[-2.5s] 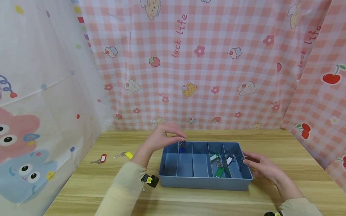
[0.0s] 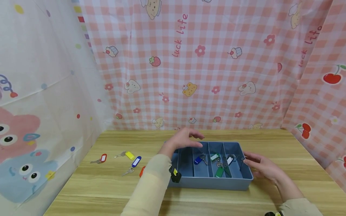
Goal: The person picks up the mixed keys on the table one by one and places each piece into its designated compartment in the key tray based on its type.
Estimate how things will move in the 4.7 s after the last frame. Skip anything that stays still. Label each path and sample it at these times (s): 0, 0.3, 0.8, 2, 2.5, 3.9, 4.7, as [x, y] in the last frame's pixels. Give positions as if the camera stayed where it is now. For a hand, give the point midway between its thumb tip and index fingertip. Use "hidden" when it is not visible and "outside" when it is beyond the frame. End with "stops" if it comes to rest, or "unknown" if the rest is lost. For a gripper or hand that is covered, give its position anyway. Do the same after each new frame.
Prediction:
left hand: [201, 140] [202, 141] [204, 142] [187, 147] [173, 146] [139, 159] [133, 164]

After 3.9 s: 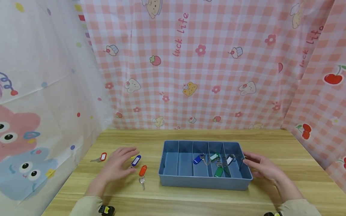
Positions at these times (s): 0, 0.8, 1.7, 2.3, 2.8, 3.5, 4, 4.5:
left hand: [138, 158] [133, 163] [133, 162] [134, 163] [135, 164] [134, 163] [133, 159] [132, 155]

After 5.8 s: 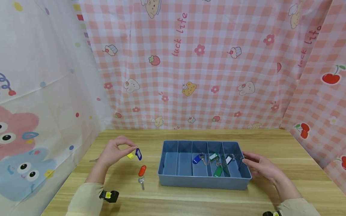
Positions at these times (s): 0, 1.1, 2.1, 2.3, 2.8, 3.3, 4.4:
key with blue tag: [138, 154] [159, 154] [185, 155] [189, 155] [197, 157] [201, 162] [202, 169]
left hand: [137, 146] [157, 145] [184, 146] [188, 146] [197, 149] [200, 153] [201, 155]

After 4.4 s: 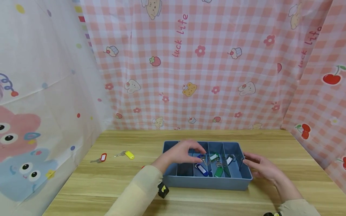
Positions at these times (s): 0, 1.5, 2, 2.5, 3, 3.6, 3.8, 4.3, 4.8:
left hand: [201, 155] [174, 152] [159, 149] [141, 147] [127, 146] [115, 150] [111, 151] [108, 152] [107, 155]

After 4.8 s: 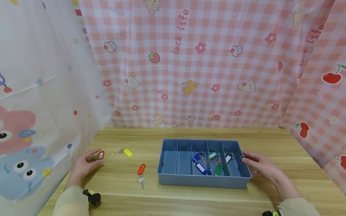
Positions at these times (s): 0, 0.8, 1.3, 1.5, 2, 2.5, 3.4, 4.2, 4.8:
key with red tag and white label: [99, 157] [99, 156] [101, 157] [103, 157] [106, 159] [108, 159] [111, 157] [124, 153] [138, 149]
left hand: [105, 153] [104, 156] [105, 158] [105, 158] [105, 159] [107, 158] [113, 150] [124, 146] [138, 143]

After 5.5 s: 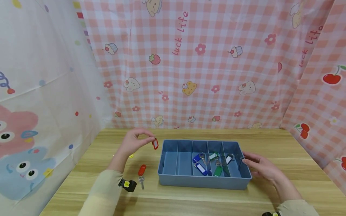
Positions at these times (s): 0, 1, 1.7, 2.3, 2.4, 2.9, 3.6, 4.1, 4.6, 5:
key with red tag and white label: [155, 143] [182, 145] [185, 146] [184, 146] [184, 147] [186, 158] stops
left hand: [154, 137] [181, 137] [185, 138] [185, 139] [185, 140] [185, 139] [182, 146] [174, 151] [162, 156] [152, 160]

